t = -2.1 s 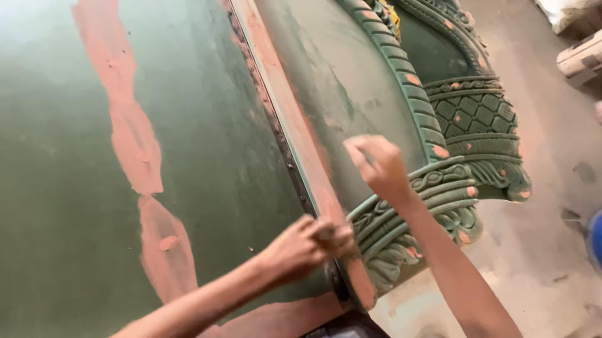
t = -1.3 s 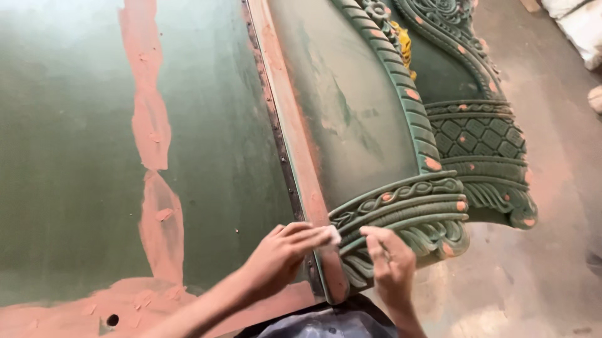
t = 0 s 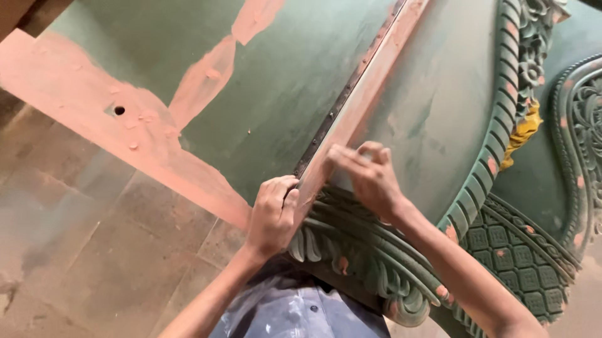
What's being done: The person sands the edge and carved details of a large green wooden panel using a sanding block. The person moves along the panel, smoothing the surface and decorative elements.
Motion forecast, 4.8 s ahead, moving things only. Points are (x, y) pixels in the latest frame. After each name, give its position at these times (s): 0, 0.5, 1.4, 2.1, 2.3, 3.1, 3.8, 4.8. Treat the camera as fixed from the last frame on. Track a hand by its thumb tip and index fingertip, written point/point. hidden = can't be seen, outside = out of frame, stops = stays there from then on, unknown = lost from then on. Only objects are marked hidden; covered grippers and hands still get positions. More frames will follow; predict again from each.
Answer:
small gray-brown sandpaper piece: (352, 157) (316, 196) (319, 201) (354, 154) (323, 196) (328, 192) (354, 151) (319, 200)
left hand: (294, 191)/(296, 181) (287, 189)/(283, 170) (290, 190)/(290, 173) (291, 193)/(291, 176) (290, 195)/(290, 178) (291, 197)/(291, 178) (295, 196)/(294, 179) (288, 194)/(289, 175)
right hand: (343, 180)/(326, 167) (325, 204)/(307, 195) (339, 199)/(322, 190) (345, 167)/(340, 164) (335, 199)/(319, 193) (327, 226)/(314, 197) (369, 174)/(345, 153) (335, 214)/(314, 200)

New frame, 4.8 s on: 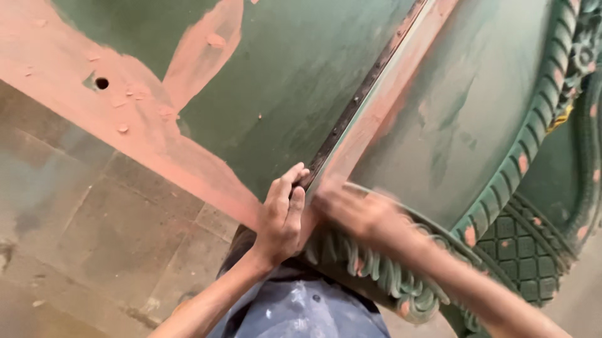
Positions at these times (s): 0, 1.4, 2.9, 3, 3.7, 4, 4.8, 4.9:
small gray-brown sandpaper piece: (331, 194) (317, 188) (302, 236) (341, 199) (339, 207) (328, 217) (314, 211) (310, 227)
left hand: (300, 189)/(300, 166) (273, 242)/(277, 220) (274, 239)/(273, 222) (277, 240)/(272, 223) (273, 237)/(272, 221) (274, 242)/(274, 225) (281, 241)/(275, 222) (281, 243)/(271, 224)
right hand: (349, 211)/(326, 194) (323, 215)/(311, 192) (321, 244)/(298, 223) (327, 228)/(311, 205) (325, 241)/(310, 217) (327, 239)/(315, 215) (311, 235)/(302, 210) (307, 241)/(300, 219)

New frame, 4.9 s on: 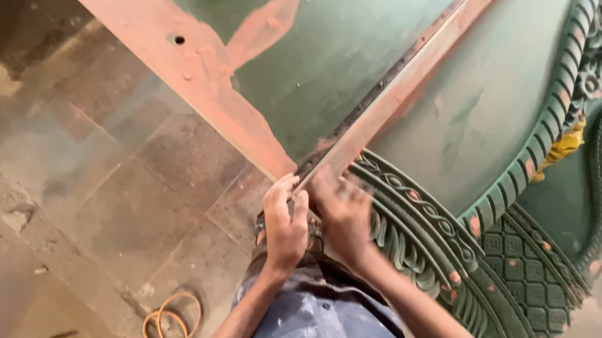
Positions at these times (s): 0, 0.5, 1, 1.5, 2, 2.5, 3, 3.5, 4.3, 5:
small gray-brown sandpaper piece: (329, 184) (327, 190) (320, 202) (350, 172) (340, 181) (318, 202) (350, 170) (367, 130) (389, 80) outside
left hand: (301, 193)/(295, 179) (296, 196)/(293, 183) (294, 195)/(276, 174) (296, 199)/(285, 178) (295, 195)/(286, 176) (288, 191)/(284, 174) (287, 191)/(273, 171) (306, 199)/(293, 172) (370, 190)/(360, 147) outside
right hand: (324, 198)/(322, 174) (325, 208)/(321, 182) (329, 207)/(317, 184) (337, 191)/(329, 172) (329, 199)/(323, 178) (324, 210)/(312, 185) (313, 204)/(335, 165) (345, 152)/(360, 119) (377, 111)/(388, 78) outside

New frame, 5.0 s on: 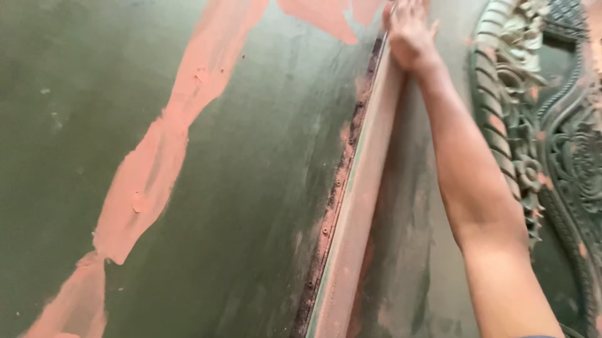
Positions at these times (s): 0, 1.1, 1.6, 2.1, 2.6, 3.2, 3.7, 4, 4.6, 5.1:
small gray-brown sandpaper piece: (397, 11) (379, 157) (417, 4) (378, 161) outside outside outside outside outside outside
left hand: (286, 92)/(244, 29) (253, 5)/outside outside (297, 154)/(270, 104) outside outside outside outside outside outside
right hand: (381, 30)/(375, 3) (367, 189)/(380, 141) outside (332, 252)/(362, 221) outside outside outside outside outside outside

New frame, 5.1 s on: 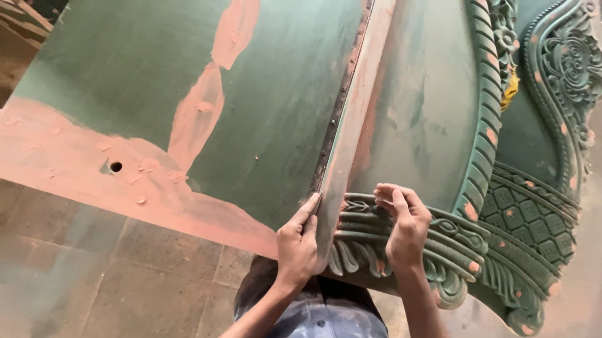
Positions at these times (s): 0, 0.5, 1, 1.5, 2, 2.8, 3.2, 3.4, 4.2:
small gray-brown sandpaper piece: (314, 203) (336, 148) (331, 166) (361, 90) (320, 187) (359, 88) outside (379, 11) outside
left hand: (317, 209)/(322, 188) (333, 161)/(337, 144) (326, 178)/(331, 159) (358, 103)/(363, 84) (307, 205)/(325, 184) (358, 86)/(365, 70) outside (381, 13)/outside outside
right hand: (397, 191)/(385, 187) (400, 108)/(406, 101) (399, 91)/(417, 84) (398, 92)/(417, 84) (400, 91)/(419, 85) (401, 69)/(420, 65) (399, 75)/(419, 72) (399, 76)/(419, 73) (399, 84)/(420, 80)

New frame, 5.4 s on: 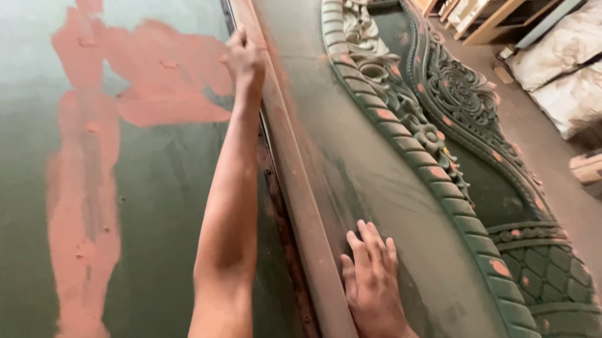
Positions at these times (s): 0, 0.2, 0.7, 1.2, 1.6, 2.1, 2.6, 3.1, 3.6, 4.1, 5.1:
small gray-brown sandpaper piece: (242, 38) (254, 71) (243, 39) (287, 211) outside outside outside outside outside outside outside
left hand: (250, 27)/(253, 18) (260, 67)/(255, 42) (276, 36)/(242, 12) (329, 238)/(288, 196) outside/(323, 332) outside outside outside outside outside outside
right hand: (346, 258)/(352, 234) (342, 256)/(348, 232) (343, 257)/(349, 234) (329, 238)/(339, 217) (337, 273)/(334, 248) outside outside outside outside outside outside

